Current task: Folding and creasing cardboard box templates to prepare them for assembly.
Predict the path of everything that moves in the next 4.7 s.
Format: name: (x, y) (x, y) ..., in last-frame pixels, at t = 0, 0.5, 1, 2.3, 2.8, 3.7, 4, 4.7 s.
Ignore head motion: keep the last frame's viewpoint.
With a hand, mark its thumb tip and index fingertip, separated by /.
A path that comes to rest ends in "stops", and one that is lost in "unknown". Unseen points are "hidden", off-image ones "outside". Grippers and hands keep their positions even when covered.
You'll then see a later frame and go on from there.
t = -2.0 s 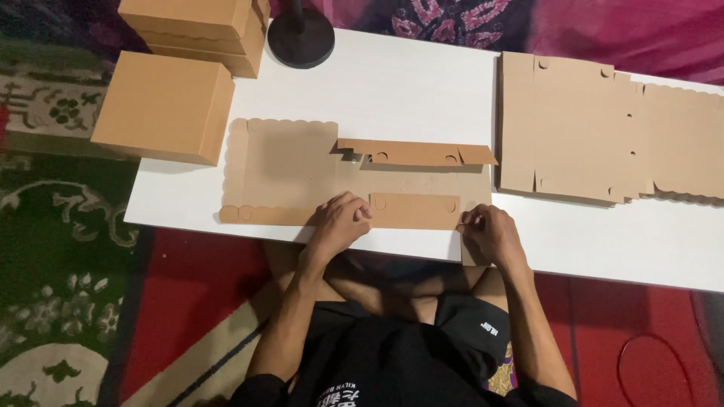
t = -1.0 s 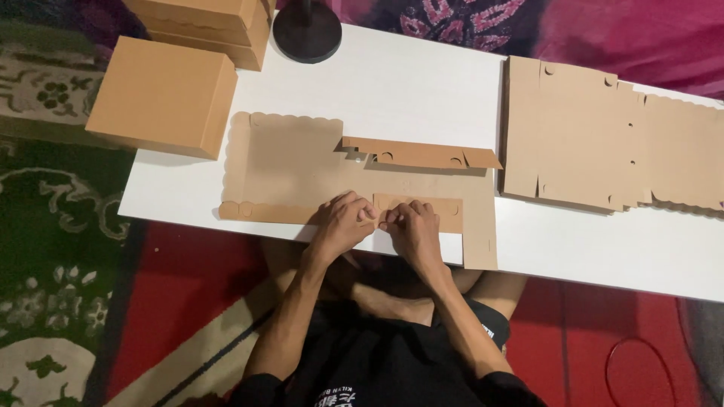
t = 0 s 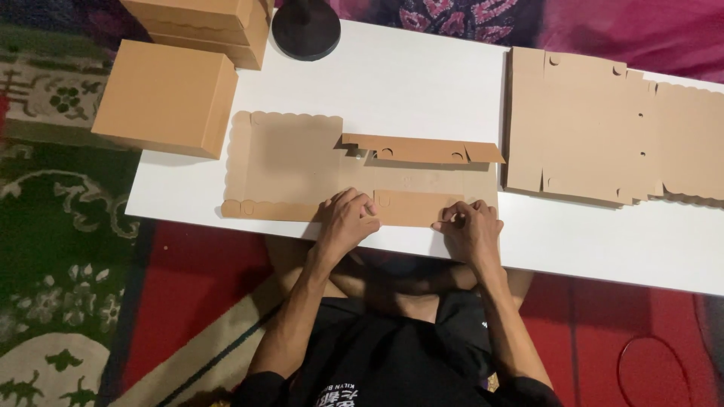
left hand: (383, 224)/(372, 215) (374, 223)/(373, 216) (365, 222)/(370, 215) (367, 220)/(372, 217) (373, 222)/(372, 215) (386, 223)/(367, 216) (384, 223)/(374, 203) (375, 221)/(385, 203)
right hand: (435, 227)/(445, 223) (469, 232)/(475, 223) (421, 228)/(428, 222) (379, 228)/(394, 221) (385, 227)/(401, 220) (427, 230)/(443, 222) (438, 226)/(451, 221) (451, 227)/(465, 220)

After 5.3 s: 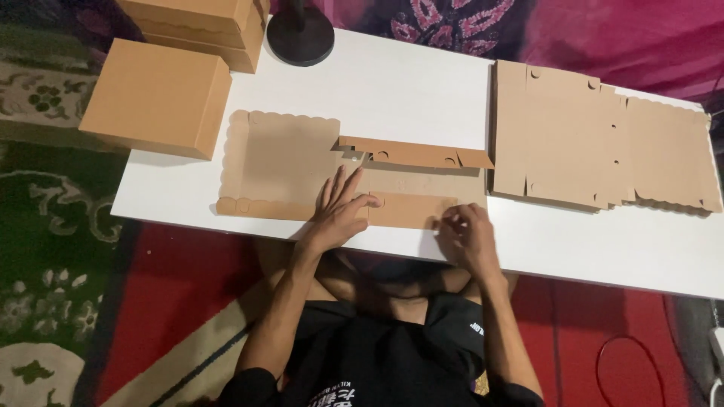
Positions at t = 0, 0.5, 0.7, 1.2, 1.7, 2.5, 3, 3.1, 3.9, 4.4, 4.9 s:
left hand: (364, 224)/(375, 205) (364, 225)/(374, 204) (364, 225)/(373, 204) (369, 222)/(371, 204) (372, 220)/(372, 203) (362, 224)/(372, 205) (360, 224)/(360, 214) stops
right hand: (441, 228)/(445, 218) (372, 226)/(379, 222) (375, 227)/(381, 221) (395, 226)/(404, 220) (441, 227)/(449, 222) (457, 215)/(464, 212) (369, 223)/(379, 217) (369, 223)/(379, 215) (386, 226)/(397, 216) (403, 226)/(418, 217) (425, 225)/(443, 218)

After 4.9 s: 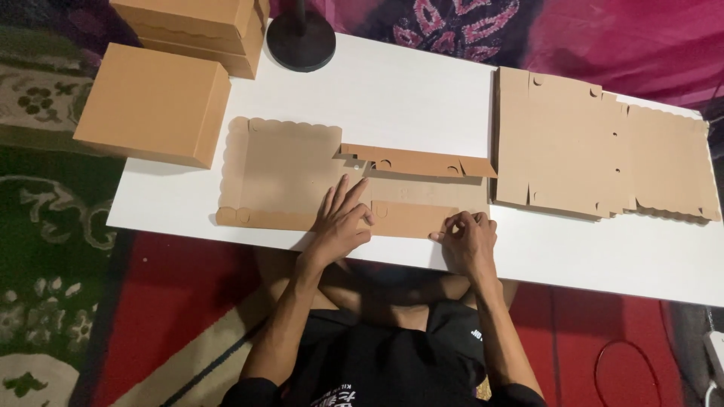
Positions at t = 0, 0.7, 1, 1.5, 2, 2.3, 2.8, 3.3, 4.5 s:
right hand: (429, 236)/(447, 230) (456, 238)/(472, 233) (457, 234)/(472, 232) (376, 238)/(385, 232) (375, 239)/(386, 233) (381, 237)/(397, 230) (393, 239)/(410, 229) (422, 238)/(440, 231) (425, 230)/(437, 224)

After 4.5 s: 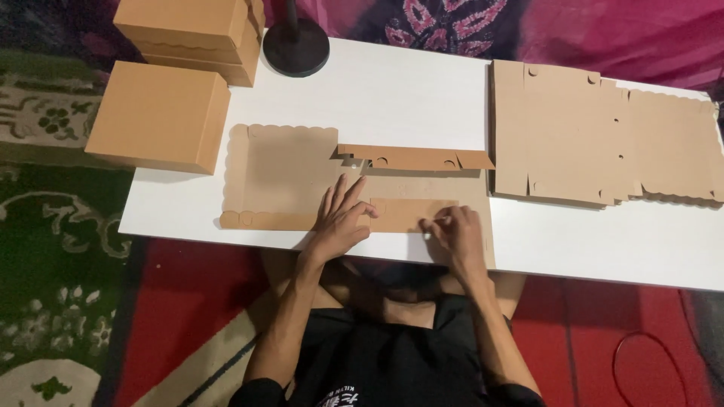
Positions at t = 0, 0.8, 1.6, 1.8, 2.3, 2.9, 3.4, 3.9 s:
right hand: (424, 225)/(436, 218) (376, 231)/(384, 225) (393, 232)/(406, 223) (404, 232)/(418, 222) (440, 233)/(454, 227) (460, 234)/(467, 227) (376, 231)/(387, 225) (384, 233)/(396, 226)

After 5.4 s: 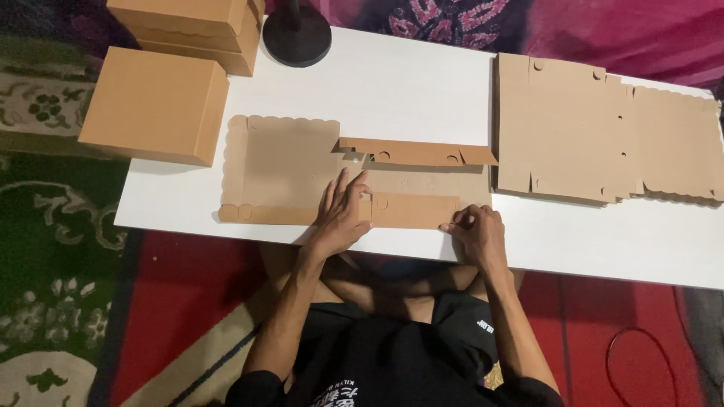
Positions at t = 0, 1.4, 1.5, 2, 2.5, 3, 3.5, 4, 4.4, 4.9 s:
left hand: (370, 226)/(368, 195) (365, 225)/(366, 197) (365, 225)/(366, 198) (372, 225)/(366, 197) (371, 224)/(365, 196) (372, 224)/(382, 197) (374, 223)/(383, 197) (378, 226)/(382, 198) (380, 226)/(382, 200) (382, 222)/(403, 196)
right hand: (441, 228)/(455, 224) (376, 225)/(386, 221) (380, 227)/(387, 220) (385, 227)/(396, 222) (408, 229)/(422, 222) (420, 229)/(436, 223) stops

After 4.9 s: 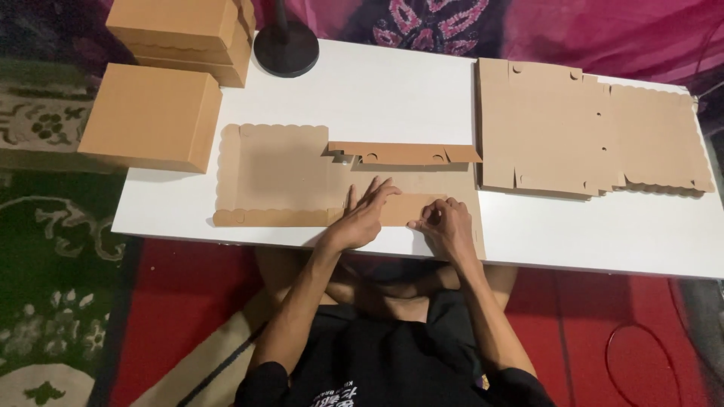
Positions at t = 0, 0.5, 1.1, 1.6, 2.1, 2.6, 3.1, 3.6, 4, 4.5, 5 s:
left hand: (375, 222)/(394, 196) (382, 225)/(395, 195) (392, 223)/(393, 196) (406, 222)/(394, 196) (405, 222)/(395, 198) (394, 215)/(392, 194) (370, 222)/(381, 189) (364, 225)/(383, 191) (359, 224)/(380, 192) (366, 221)/(379, 195) (375, 223)/(379, 186)
right hand: (408, 228)/(425, 221) (410, 227)/(426, 221) (411, 228)/(428, 221) (417, 226)/(431, 219) (455, 230)/(462, 222) (401, 220)/(411, 217) (380, 224)/(393, 217) (372, 223)/(387, 214) (375, 224)/(389, 217) (381, 223)/(396, 215) (382, 224)/(397, 217)

